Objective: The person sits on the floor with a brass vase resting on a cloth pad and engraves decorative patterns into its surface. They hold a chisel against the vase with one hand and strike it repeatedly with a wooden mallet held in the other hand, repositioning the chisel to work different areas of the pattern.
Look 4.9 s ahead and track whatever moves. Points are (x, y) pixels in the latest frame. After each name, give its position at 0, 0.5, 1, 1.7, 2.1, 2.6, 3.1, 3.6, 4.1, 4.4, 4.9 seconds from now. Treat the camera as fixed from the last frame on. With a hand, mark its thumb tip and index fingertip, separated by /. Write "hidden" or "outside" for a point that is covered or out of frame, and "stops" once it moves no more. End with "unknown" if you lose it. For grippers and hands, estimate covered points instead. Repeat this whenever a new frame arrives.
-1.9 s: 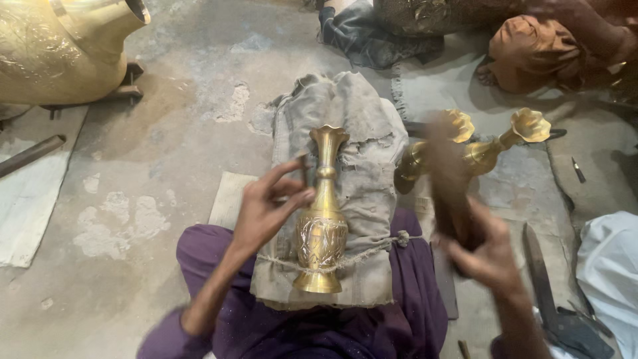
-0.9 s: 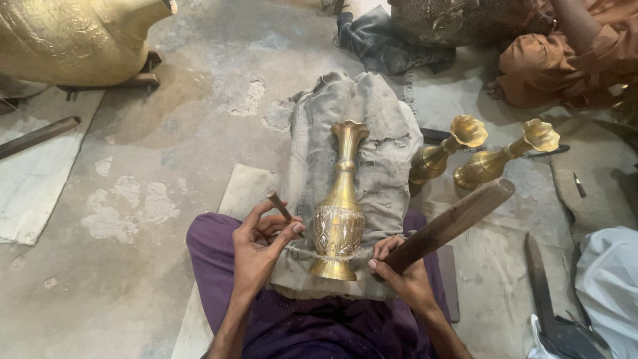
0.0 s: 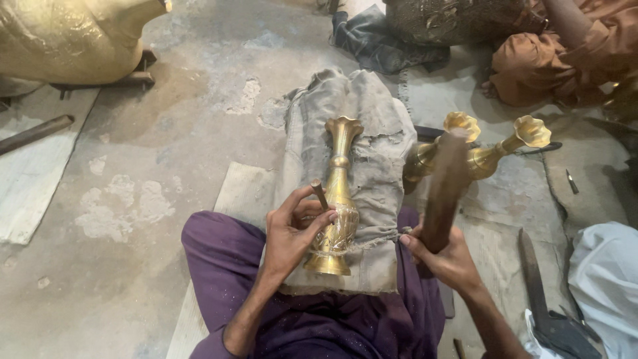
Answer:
wooden stick mallet: (443, 199) (412, 175) (413, 147) (428, 162) (443, 175) (448, 177) (446, 177) (446, 177) (449, 182) stops
right hand: (404, 241)/(412, 237) (411, 214)/(430, 195) (429, 180)/(439, 165) (449, 181)/(446, 155) (460, 188)/(450, 164) (460, 189)/(451, 166) (459, 188)/(446, 160) (454, 184)/(442, 165) (458, 188)/(445, 170) (460, 187)/(447, 166) (448, 194)/(443, 173)

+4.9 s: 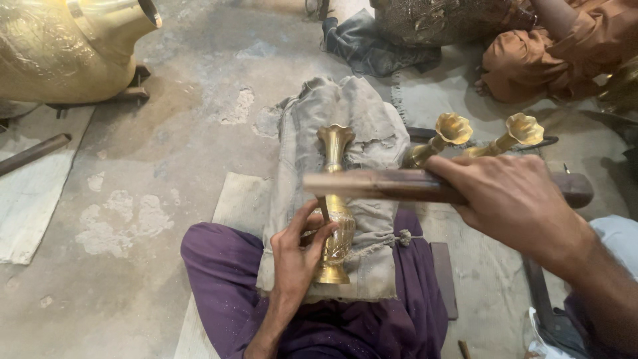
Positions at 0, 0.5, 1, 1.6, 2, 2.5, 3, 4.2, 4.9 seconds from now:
wooden stick mallet: (444, 186) (446, 189) (447, 193) (446, 191) (437, 174) (447, 187) (448, 188) (447, 188) (445, 194)
right hand: (444, 196)/(438, 175) (454, 197)/(446, 174) (455, 199)/(449, 177) (453, 199)/(447, 176) (453, 191)/(447, 163) (457, 196)/(447, 173) (459, 203)/(453, 178) (459, 200)/(445, 171) (456, 203)/(445, 186)

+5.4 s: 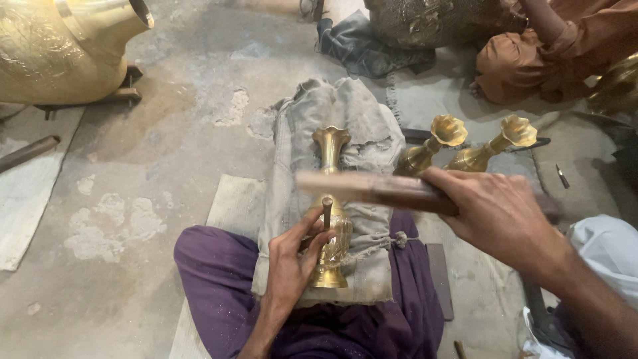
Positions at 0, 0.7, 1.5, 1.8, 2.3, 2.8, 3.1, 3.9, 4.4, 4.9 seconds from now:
small metal chisel: (327, 214) (265, 221) (312, 214) (348, 230) (354, 231) (354, 230) (356, 231) (351, 230) stops
wooden stick mallet: (424, 195) (339, 268) (441, 249) (451, 243) (404, 241) (433, 230) (458, 227) (424, 237) (431, 236) (438, 233)
left hand: (330, 235)/(323, 205) (287, 233)/(270, 212) (319, 231)/(316, 204) (340, 247)/(354, 220) (340, 247)/(359, 222) (341, 247)/(356, 220) (340, 248)/(357, 221) (338, 250)/(353, 222) stops
right hand: (437, 206)/(427, 181) (347, 294)/(356, 274) (385, 272)/(395, 262) (381, 273)/(392, 267) (419, 262)/(419, 230) (440, 252)/(446, 222) (445, 252)/(457, 220) (445, 254)/(451, 227) (449, 255)/(454, 224) (448, 253)/(453, 221)

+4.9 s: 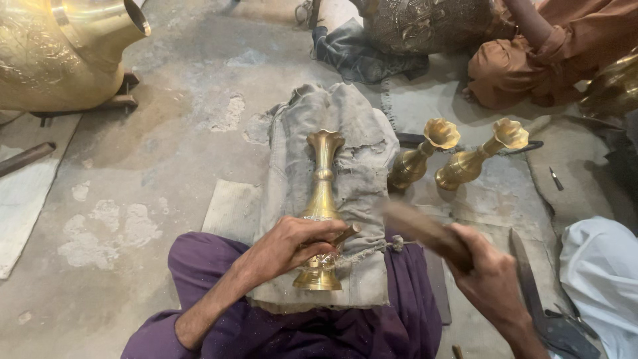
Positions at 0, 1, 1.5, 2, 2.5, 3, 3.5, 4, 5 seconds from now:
wooden stick mallet: (434, 236) (450, 224) (454, 224) (448, 225) (445, 230) (434, 235) (430, 241) (433, 240) (448, 235)
right hand: (445, 256)/(449, 223) (447, 254)/(449, 218) (447, 253)/(454, 219) (450, 253)/(456, 218) (449, 253)/(455, 219) (455, 256)/(459, 221) (458, 255)/(461, 220) (460, 255)/(463, 221) (455, 252)/(461, 218)

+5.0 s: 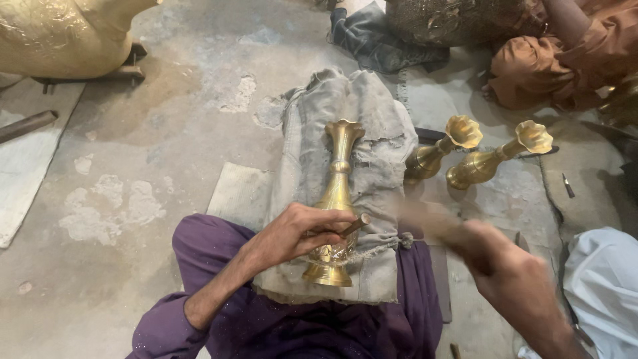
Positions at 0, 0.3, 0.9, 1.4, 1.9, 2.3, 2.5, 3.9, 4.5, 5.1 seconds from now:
wooden stick mallet: (459, 235) (470, 224) (454, 239) (470, 226) (482, 218) (453, 238) (448, 242) (461, 230) (459, 222) (476, 215)
right hand: (463, 253)/(474, 220) (471, 251)/(481, 218) (469, 254)/(468, 222) (471, 250)/(482, 218) (473, 244)/(484, 211) (471, 252)/(470, 221) (473, 254)/(475, 222) (470, 245)/(475, 218) (478, 242)/(479, 209) (459, 253)/(466, 219)

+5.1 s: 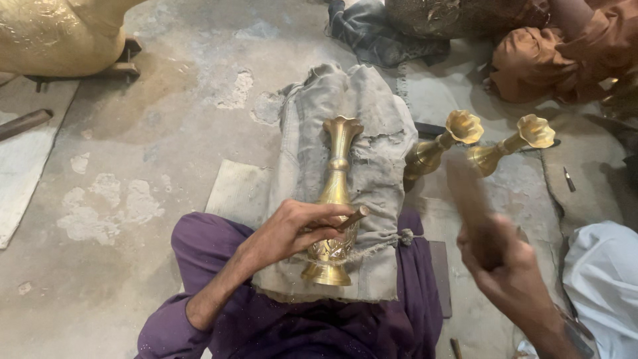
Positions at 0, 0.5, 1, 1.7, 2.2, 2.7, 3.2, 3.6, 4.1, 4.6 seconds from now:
small metal chisel: (353, 218) (297, 220) (281, 214) (305, 215) (327, 217) (334, 213) stops
wooden stick mallet: (477, 211) (508, 264) (356, 244) (388, 241) (404, 199) (413, 208) (424, 198) (434, 199) (444, 194) (443, 194)
left hand: (337, 237)/(352, 209) (313, 234)/(296, 209) (301, 225)/(282, 206) (318, 228)/(304, 205) (335, 231)/(324, 202) (338, 233)/(330, 202) stops
right hand: (459, 249)/(467, 215) (407, 279)/(431, 264) (354, 285)/(360, 266) (373, 272)/(381, 259) (397, 251)/(410, 215) (435, 233)/(420, 193) (455, 222)/(437, 175) (467, 227)/(453, 182) (474, 231)/(462, 182) (463, 224)/(453, 178)

